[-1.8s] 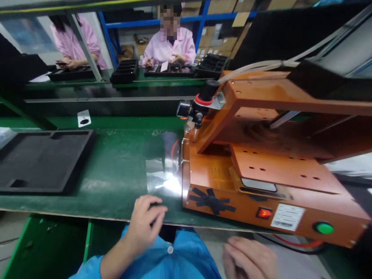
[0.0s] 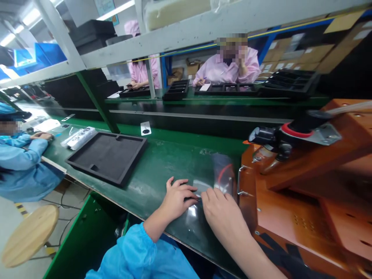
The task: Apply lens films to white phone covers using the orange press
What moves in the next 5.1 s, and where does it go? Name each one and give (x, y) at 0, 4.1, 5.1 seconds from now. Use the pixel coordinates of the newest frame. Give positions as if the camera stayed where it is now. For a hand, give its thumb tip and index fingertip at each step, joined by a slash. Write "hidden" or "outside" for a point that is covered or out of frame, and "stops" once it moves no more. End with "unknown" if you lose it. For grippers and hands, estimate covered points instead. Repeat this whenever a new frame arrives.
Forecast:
white phone cover: (146, 128) (175, 215) (182, 217)
left hand: (196, 202)/(198, 201) (175, 226)/(176, 208) (188, 260)/(181, 221)

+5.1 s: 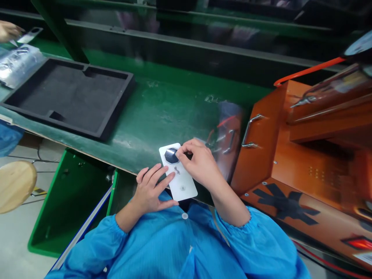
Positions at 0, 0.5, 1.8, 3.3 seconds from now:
white phone cover: (177, 171) (178, 171) (177, 171) outside
left hand: (178, 203)/(173, 173) (179, 203)/(174, 173) (177, 203)/(173, 172) outside
right hand: (179, 153)/(178, 157) (181, 150)/(179, 155) (185, 159)/(183, 153) outside

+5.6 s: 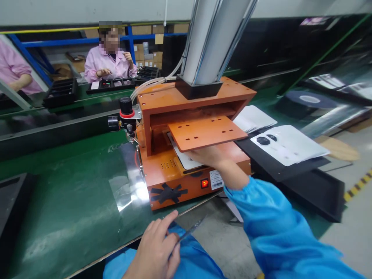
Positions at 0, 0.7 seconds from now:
white phone cover: (189, 230) (185, 219)
left hand: (171, 241)/(177, 242) (168, 227)/(169, 237)
right hand: (189, 143)/(188, 134) (236, 183)/(232, 168)

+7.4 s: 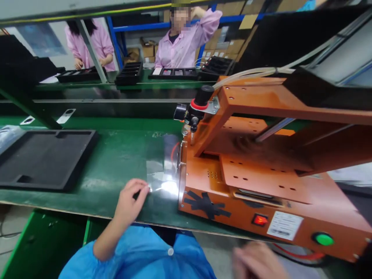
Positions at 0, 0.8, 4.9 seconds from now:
white phone cover: (66, 116) (66, 116) (117, 209)
left hand: (145, 186)/(148, 191) (143, 180)/(146, 176) (139, 240)/(127, 206)
right hand: (233, 253)/(230, 257) (146, 177)/(141, 171) (136, 189)/(137, 196)

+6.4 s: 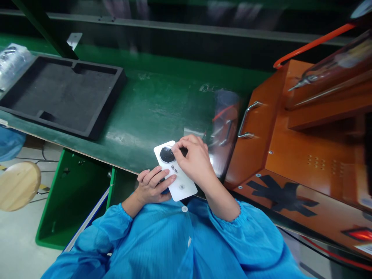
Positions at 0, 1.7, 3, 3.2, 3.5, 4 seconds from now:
white phone cover: hidden hidden (236, 222) (236, 226) (247, 232) (273, 235)
white phone cover: (175, 170) (299, 215) outside outside outside outside
left hand: (174, 190)/(174, 177) (193, 186)/(211, 170) (228, 222)/(231, 219) (229, 227)/(219, 228) (239, 230)/(245, 236) (245, 216)/(250, 219)
right hand: (175, 148)/(174, 152) (327, 260)/(296, 229) outside outside outside outside

